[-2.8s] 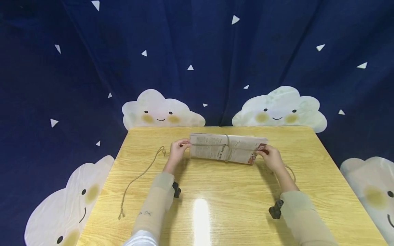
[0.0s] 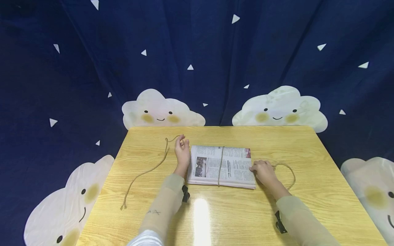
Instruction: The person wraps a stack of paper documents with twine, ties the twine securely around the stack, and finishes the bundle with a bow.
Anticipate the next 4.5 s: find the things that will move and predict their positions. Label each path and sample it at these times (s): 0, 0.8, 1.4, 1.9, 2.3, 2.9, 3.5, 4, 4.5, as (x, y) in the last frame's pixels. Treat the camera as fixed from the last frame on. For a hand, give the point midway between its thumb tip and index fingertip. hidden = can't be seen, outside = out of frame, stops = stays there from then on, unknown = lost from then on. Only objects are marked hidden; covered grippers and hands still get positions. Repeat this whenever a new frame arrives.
length of brown twine: (220, 165) (221, 158) (221, 159) (221, 159) (221, 159) (221, 159) (221, 157) (221, 159) (221, 161)
left hand: (189, 138) (224, 166) (196, 158) (198, 162) stops
right hand: (255, 170) (255, 170) (254, 170) (254, 170) (254, 170) (235, 152) (247, 145) (271, 146) (286, 151)

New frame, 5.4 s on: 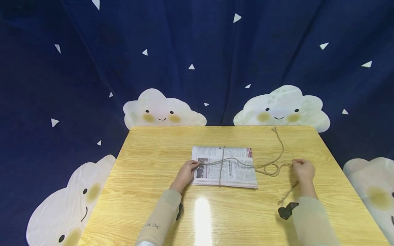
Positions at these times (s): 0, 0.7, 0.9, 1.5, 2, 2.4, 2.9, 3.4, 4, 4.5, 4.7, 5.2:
right hand: (295, 162) (285, 197) (279, 192) (246, 153) (231, 145) (227, 146) (222, 149) (220, 153) (219, 160) (225, 159) (227, 170) (224, 177)

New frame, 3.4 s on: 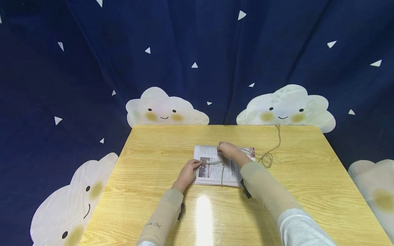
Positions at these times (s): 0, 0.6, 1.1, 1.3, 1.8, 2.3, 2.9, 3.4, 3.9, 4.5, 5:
left hand: (199, 165) (199, 165) (200, 165) (200, 165) (200, 165) (200, 165) (200, 165) (203, 163) (223, 182) (226, 190) (229, 192)
right hand: (222, 153) (222, 160) (228, 159) (230, 170) (227, 176) (231, 181) (234, 197) (236, 185) (268, 149) (262, 157) (258, 145)

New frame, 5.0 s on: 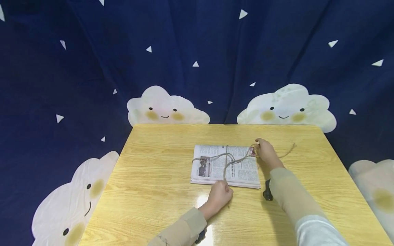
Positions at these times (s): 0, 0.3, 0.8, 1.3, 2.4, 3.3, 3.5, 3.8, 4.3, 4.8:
stack of folded newspapers: (225, 165) (225, 165) (225, 165) (222, 162) (221, 158) stops
left hand: (229, 191) (232, 193) (229, 190) (219, 179) (209, 163) (204, 161) (205, 159) (199, 159) (181, 161) (194, 157)
right hand: (258, 145) (249, 146) (249, 149) (252, 158) (246, 179) (252, 165) (256, 157) (258, 155) (261, 159) (255, 159)

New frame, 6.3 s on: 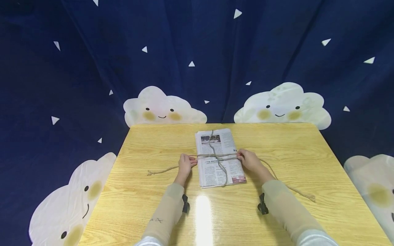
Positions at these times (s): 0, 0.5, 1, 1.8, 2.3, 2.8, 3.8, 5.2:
left hand: (190, 156) (189, 156) (208, 157) (203, 157) (202, 159) (197, 159) (196, 158) (203, 156)

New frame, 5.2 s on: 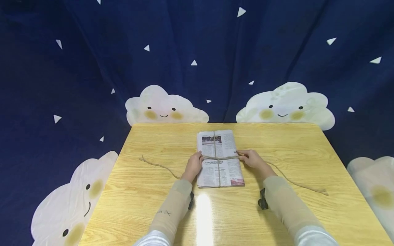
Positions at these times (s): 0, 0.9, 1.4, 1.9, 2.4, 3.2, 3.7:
left hand: (205, 156) (206, 158) (207, 160) (213, 163) stops
right hand: (239, 153) (244, 161) (246, 164) (253, 163) (273, 164) (268, 156) (245, 143)

